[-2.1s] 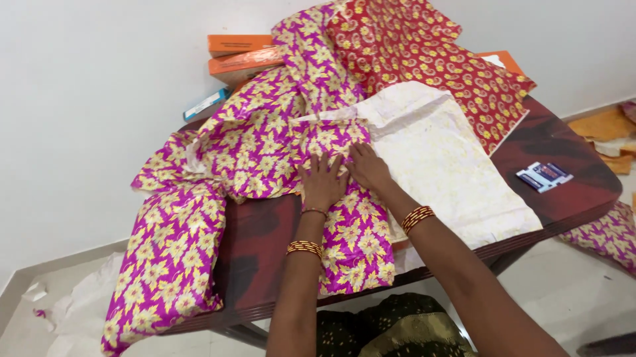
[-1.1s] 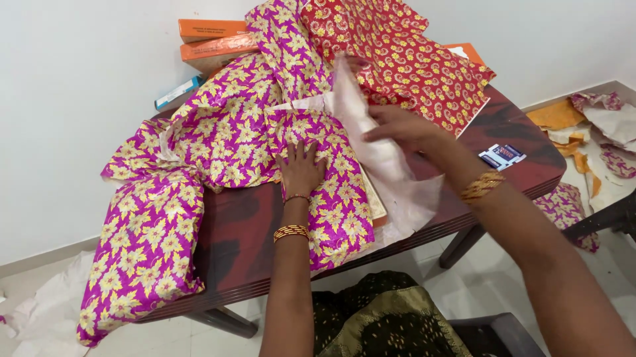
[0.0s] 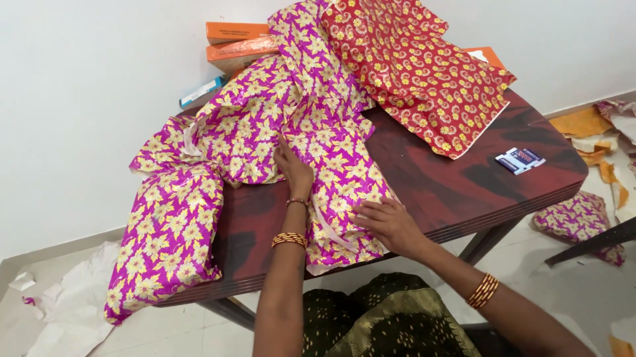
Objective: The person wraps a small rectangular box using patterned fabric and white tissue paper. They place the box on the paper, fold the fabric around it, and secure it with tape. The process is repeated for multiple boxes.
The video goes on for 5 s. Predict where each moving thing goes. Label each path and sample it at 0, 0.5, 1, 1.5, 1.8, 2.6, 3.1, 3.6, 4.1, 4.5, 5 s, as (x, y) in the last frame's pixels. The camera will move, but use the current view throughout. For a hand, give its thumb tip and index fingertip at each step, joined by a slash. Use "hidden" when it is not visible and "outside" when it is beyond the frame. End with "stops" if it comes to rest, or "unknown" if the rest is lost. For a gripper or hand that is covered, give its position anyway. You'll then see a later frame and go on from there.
box wrapped in purple floral paper: (343, 188) (341, 189) (335, 183) (334, 183) (335, 186) (347, 190) (345, 191) (348, 200) stops
left hand: (301, 165)/(278, 134) (344, 263)/(344, 221) (323, 248)/(324, 240) (314, 241)/(315, 234) (354, 258)/(365, 246) (371, 242)/(377, 224) (368, 236)/(373, 227) (373, 241)/(376, 225) (370, 235)/(373, 222) (368, 233)/(368, 224) (358, 244)/(368, 227)
right hand: (365, 233)/(351, 216) (373, 246)/(357, 226) (379, 247)/(368, 237) (374, 227)/(369, 219) (375, 228)/(369, 222) (356, 137)/(352, 140) (342, 140)/(335, 121) (341, 173)/(321, 166) (324, 197)/(305, 161) (322, 195)/(305, 177) (322, 195)/(305, 175)

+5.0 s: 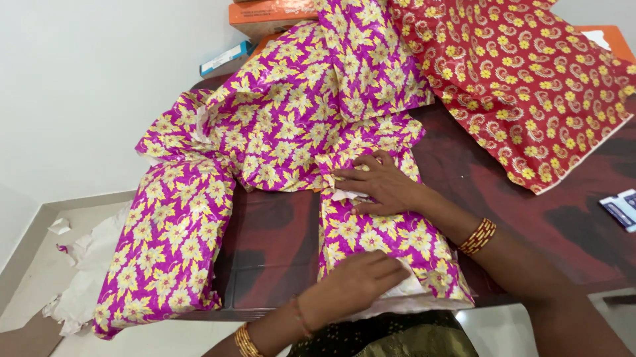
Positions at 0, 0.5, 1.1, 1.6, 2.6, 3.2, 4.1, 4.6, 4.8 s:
box wrapped in purple floral paper: (386, 233) (385, 236) (382, 238) (381, 238) (398, 288) (398, 171) (232, 146) (168, 206) (186, 227)
left hand: (392, 294)/(408, 275) (375, 310)/(381, 297) (364, 319)/(371, 290) (359, 299)/(361, 295) (367, 349)/(378, 337) (346, 191)/(360, 142) (113, 139)/(95, 90) (127, 144)/(128, 140) (161, 171)/(164, 172)
right hand: (355, 212)/(337, 185) (354, 213)/(337, 184) (351, 213)/(335, 187) (350, 213)/(333, 187) (370, 258)/(341, 223) (440, 138)/(430, 119) (333, 206)/(336, 153) (199, 260)/(213, 227) (195, 264)/(212, 240)

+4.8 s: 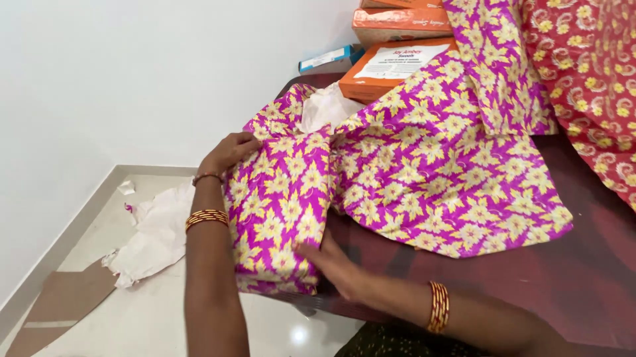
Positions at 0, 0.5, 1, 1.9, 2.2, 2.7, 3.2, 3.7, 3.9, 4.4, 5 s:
box wrapped in purple floral paper: (280, 203) (279, 210) (275, 209) (289, 216) stops
purple floral wrapping sheet with white back: (442, 164) (442, 164) (478, 164) outside (555, 219) (580, 273) (525, 252) (529, 245) (535, 242) (526, 246) (569, 262)
orange and cream sweet box: (399, 67) (399, 67) (399, 67) (399, 67) (399, 67) (399, 67) (399, 67) (399, 67) (411, 68) (437, 56) (487, 219)
left hand: (263, 145)/(261, 146) (270, 144)/(267, 142) (266, 147)/(262, 130) (465, 207)/(456, 188) (421, 217)/(418, 203) (468, 246)/(469, 210) (444, 241)/(433, 223) (466, 229)/(458, 196) (470, 229)/(459, 196) (467, 230)/(459, 199) (428, 188)/(422, 169)
right hand: (297, 242)/(304, 222) (309, 265)/(310, 235) (439, 228)/(432, 211) outside outside (557, 301)/(558, 264) (633, 272)/outside (459, 140)/(438, 114) (437, 95)/(423, 74) (518, 84)/(545, 36) (555, 286)/(553, 258)

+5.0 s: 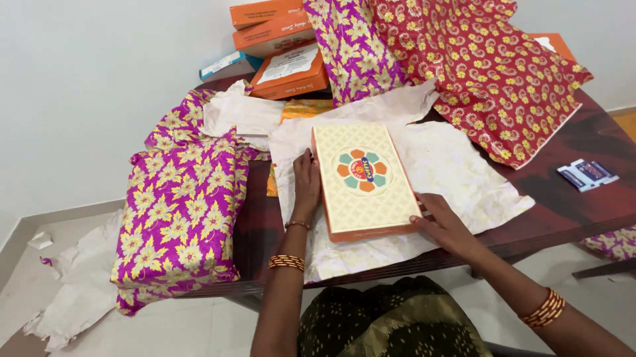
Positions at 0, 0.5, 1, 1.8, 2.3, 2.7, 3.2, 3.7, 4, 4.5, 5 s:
small blue and white packet: (587, 175) (587, 175) (587, 175) (587, 175) (578, 175) (486, 124) (330, 162) (342, 172) (348, 166) (356, 162) (355, 168)
left hand: (315, 165)/(309, 151) (334, 180)/(321, 155) (330, 176)/(329, 162) (312, 164)/(314, 162) (314, 166)/(316, 162) (323, 167)/(327, 161) (327, 168)/(319, 162) (339, 172)/(329, 171) (350, 180)/(337, 163) (343, 177)/(342, 171) (345, 178)/(341, 174)
right hand: (418, 217)/(417, 198) (412, 219)/(414, 184) (412, 215)/(416, 183) (540, 184)/(554, 166) (569, 186)/(573, 183) (507, 144)/(512, 138) (343, 183)/(340, 171) (350, 176)/(348, 162) (355, 171)/(353, 165) (351, 182)/(348, 172) (356, 169)/(354, 164)

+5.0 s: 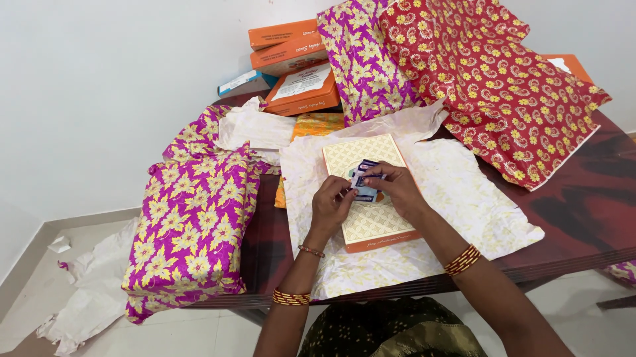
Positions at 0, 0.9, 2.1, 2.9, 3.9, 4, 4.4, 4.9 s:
small blue and white packet: (366, 181) (367, 190) (519, 202) stops
left hand: (356, 192)/(351, 188) (359, 195)/(354, 194) (321, 181)/(324, 176) (318, 182)/(325, 180) (328, 184)/(325, 179) (327, 184)/(324, 179) (325, 181)/(323, 176) (325, 182)/(320, 175)
right hand: (367, 182)/(364, 177) (364, 188)/(362, 182) (462, 199)/(444, 187) (355, 181)/(325, 172) (406, 162)/(401, 148) (413, 177)/(406, 161) (445, 242)/(429, 217) (376, 258)/(356, 243)

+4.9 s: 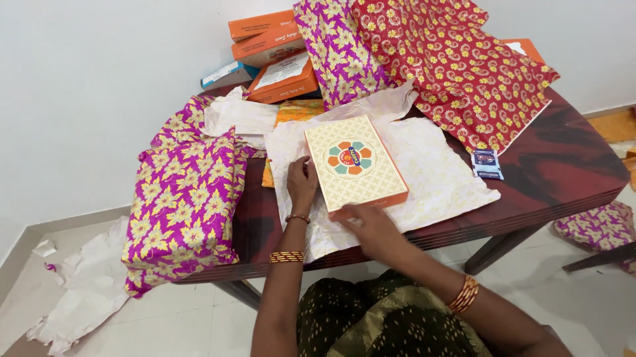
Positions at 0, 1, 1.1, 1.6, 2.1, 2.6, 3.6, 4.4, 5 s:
purple floral wrapping sheet with white back: (381, 174) (389, 172) (388, 169) (355, 165) (354, 171) (354, 168) (353, 159) stops
left hand: (311, 163)/(306, 157) (337, 155)/(345, 148) (350, 166)/(346, 154) (351, 166)/(340, 155) (350, 172)/(348, 162) (331, 164)/(334, 154) (352, 225)/(361, 208) (347, 189)/(337, 181) (349, 185)/(352, 184)
right hand: (361, 227)/(341, 214) (433, 148)/(432, 143) (427, 138)/(420, 132) (349, 188)/(337, 154) (356, 169)/(350, 154) (340, 191)/(337, 165) (357, 186)/(342, 187) (350, 200)/(340, 185) (403, 230)/(385, 197)

